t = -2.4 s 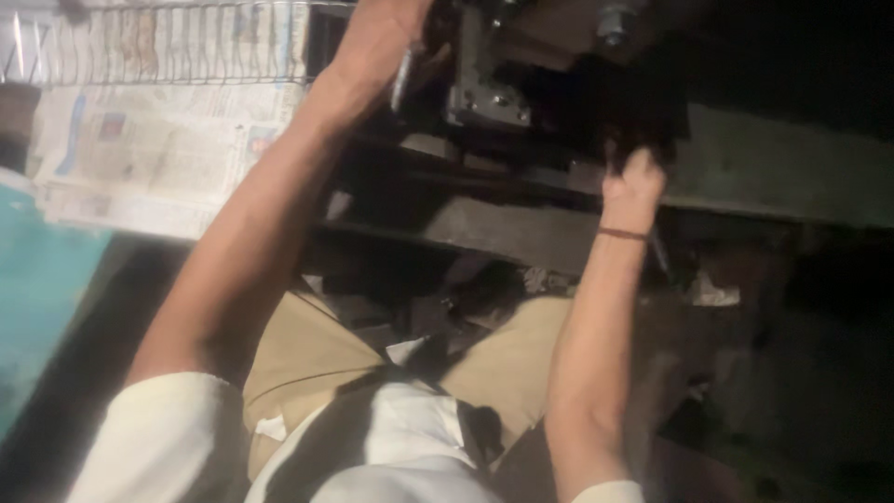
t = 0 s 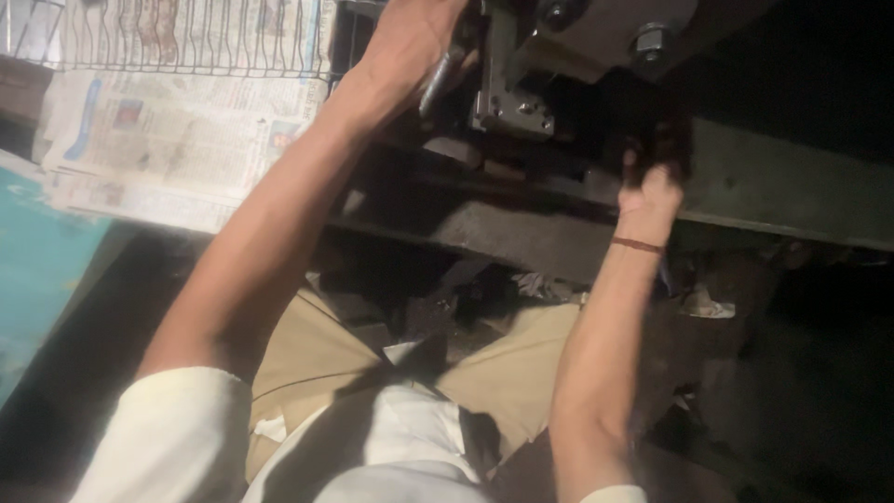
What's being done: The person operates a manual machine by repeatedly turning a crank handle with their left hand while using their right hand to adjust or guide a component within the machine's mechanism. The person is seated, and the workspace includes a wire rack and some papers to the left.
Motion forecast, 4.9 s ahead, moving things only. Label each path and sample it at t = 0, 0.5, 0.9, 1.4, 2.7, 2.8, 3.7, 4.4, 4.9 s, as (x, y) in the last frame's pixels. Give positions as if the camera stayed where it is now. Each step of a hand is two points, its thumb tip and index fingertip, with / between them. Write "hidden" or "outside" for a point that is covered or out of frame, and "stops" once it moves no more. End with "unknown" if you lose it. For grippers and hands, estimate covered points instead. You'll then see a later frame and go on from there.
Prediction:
left hand: (463, 45)/outside (466, 48)/(460, 22) (483, 56)/(478, 11) (478, 51)/(470, 10) (465, 52)/(461, 10) unknown
right hand: (672, 138)/(669, 122) (661, 147)/(658, 128) (665, 139)/(657, 123) (667, 142)/(663, 125) (665, 141)/(660, 131) (667, 147)/(661, 132) (657, 145)/(650, 133) (662, 142)/(672, 128) (688, 143)/(677, 124)

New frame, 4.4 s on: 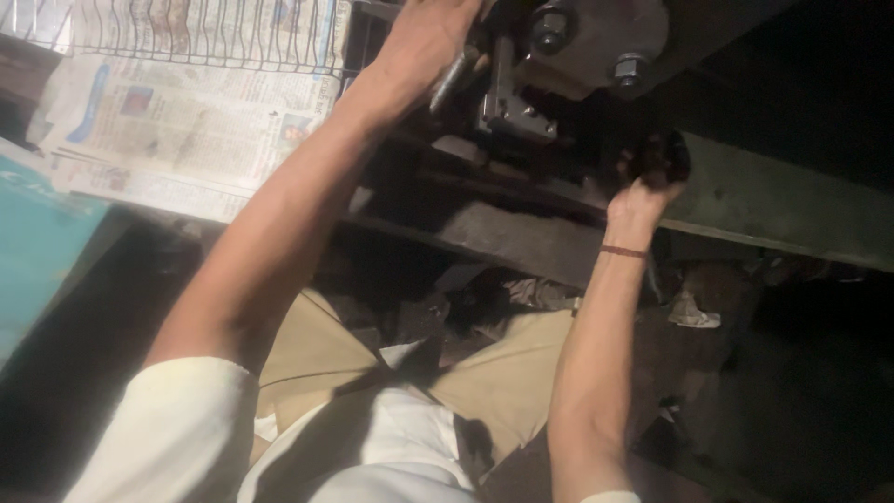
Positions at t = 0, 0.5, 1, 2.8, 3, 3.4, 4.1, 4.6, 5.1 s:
right hand: (661, 148)/(669, 135) (686, 149)/(675, 131) (654, 148)/(650, 138) (649, 142)/(647, 136) (649, 141)/(643, 136) (659, 155)/(656, 138) (665, 136)/(666, 124) (641, 132)/(647, 128) (652, 136)/(665, 127)

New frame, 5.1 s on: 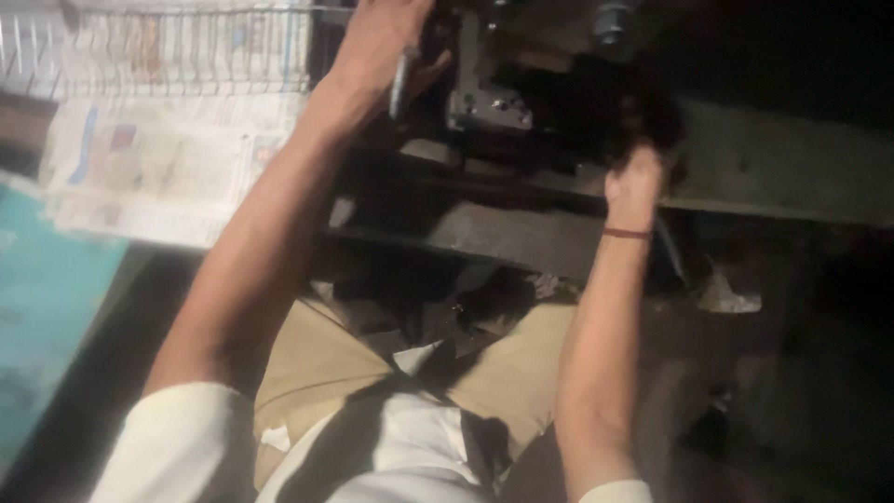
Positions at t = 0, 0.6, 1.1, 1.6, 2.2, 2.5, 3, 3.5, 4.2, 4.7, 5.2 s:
left hand: (443, 56)/outside (442, 57)/outside (438, 56)/(426, 5) (440, 52)/outside (447, 53)/(433, 9) (433, 48)/(430, 7) (433, 35)/(421, 1) (446, 59)/outside (445, 55)/outside (439, 54)/outside unknown
right hand: (632, 111)/(647, 101) (624, 109)/(639, 97) (631, 110)/(637, 100) (625, 110)/(631, 101) (624, 103)/(632, 98) (635, 105)/(636, 105) (620, 101)/(633, 95) (621, 113)/(635, 102) (621, 102)/(633, 89) (618, 103)/(628, 92) (626, 99)/(636, 89)

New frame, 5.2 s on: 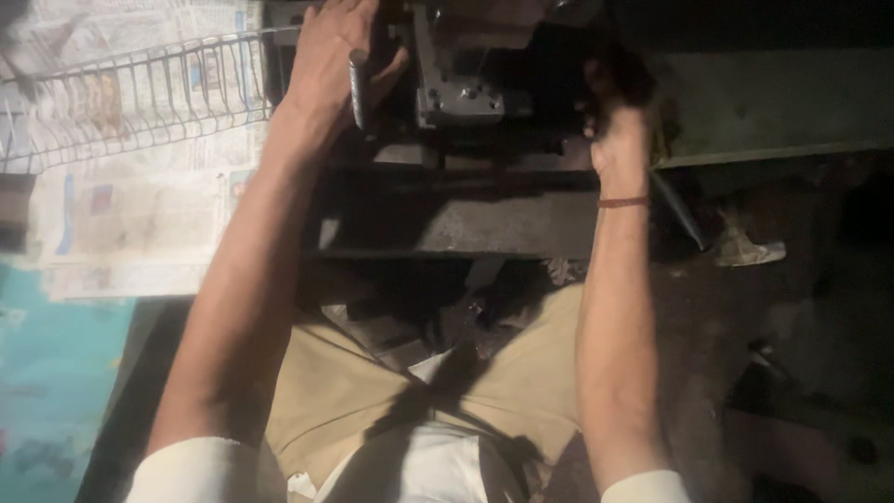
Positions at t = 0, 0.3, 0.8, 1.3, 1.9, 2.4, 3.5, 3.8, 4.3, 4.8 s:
dark round hand knob: (619, 87) (614, 83) (620, 90) (615, 87) (599, 89) stops
right hand: (598, 71)/(608, 59) (591, 73)/(602, 67) (591, 67)/(597, 66) (585, 64)/(595, 64) (572, 75)/(580, 65) (575, 75)/(580, 62) (567, 76)/(581, 60) (565, 75)/(578, 64) (564, 73)/(576, 58) (568, 66)/(577, 65)

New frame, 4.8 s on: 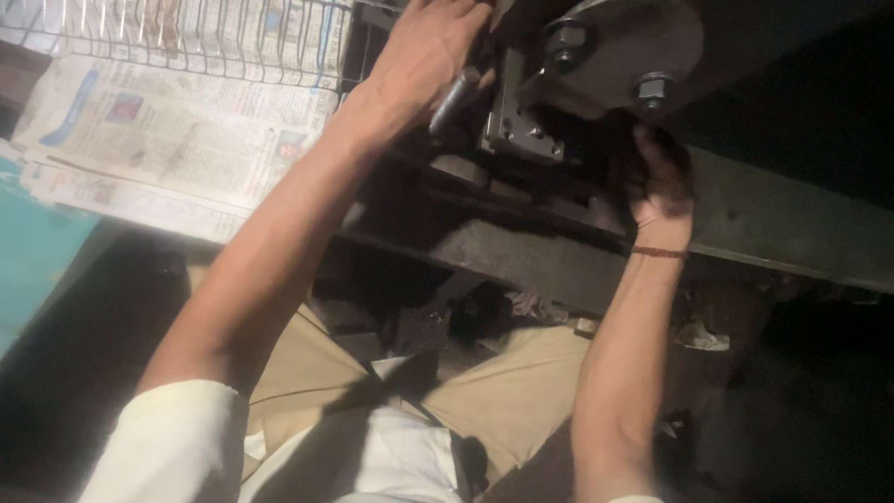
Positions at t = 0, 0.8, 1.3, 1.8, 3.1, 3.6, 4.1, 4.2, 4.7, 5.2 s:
dark round hand knob: (657, 156) (637, 152) (652, 162) (649, 159) (641, 146) (640, 150) (639, 147) (638, 146) (641, 144) (644, 155)
left hand: (492, 74)/(482, 23) (479, 76)/(489, 2) stops
right hand: (641, 132)/(646, 132) (623, 139)/(624, 131) (628, 135)/(642, 127) (624, 132)/(631, 130) (634, 146)/(633, 125) (618, 140)/(636, 112) (632, 143)/(633, 119) (624, 136)/(632, 112) (619, 126)/(626, 118) (619, 130)/(624, 117)

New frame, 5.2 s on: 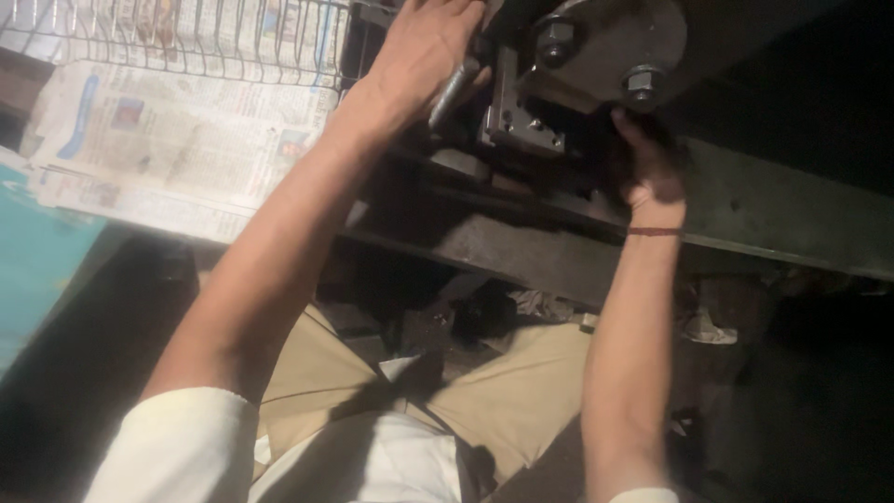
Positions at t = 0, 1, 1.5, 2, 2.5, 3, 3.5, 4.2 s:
dark round hand knob: (645, 140) (628, 134) (632, 127) (626, 128) (626, 135) (637, 135) (624, 127) (622, 128)
right hand: (619, 116)/(624, 103) (606, 120)/(617, 102) (606, 117)/(621, 96) (598, 115)/(613, 93) (603, 115)/(612, 104) (613, 114)/(621, 108) (609, 109)/(611, 101) (596, 110)/(597, 97)

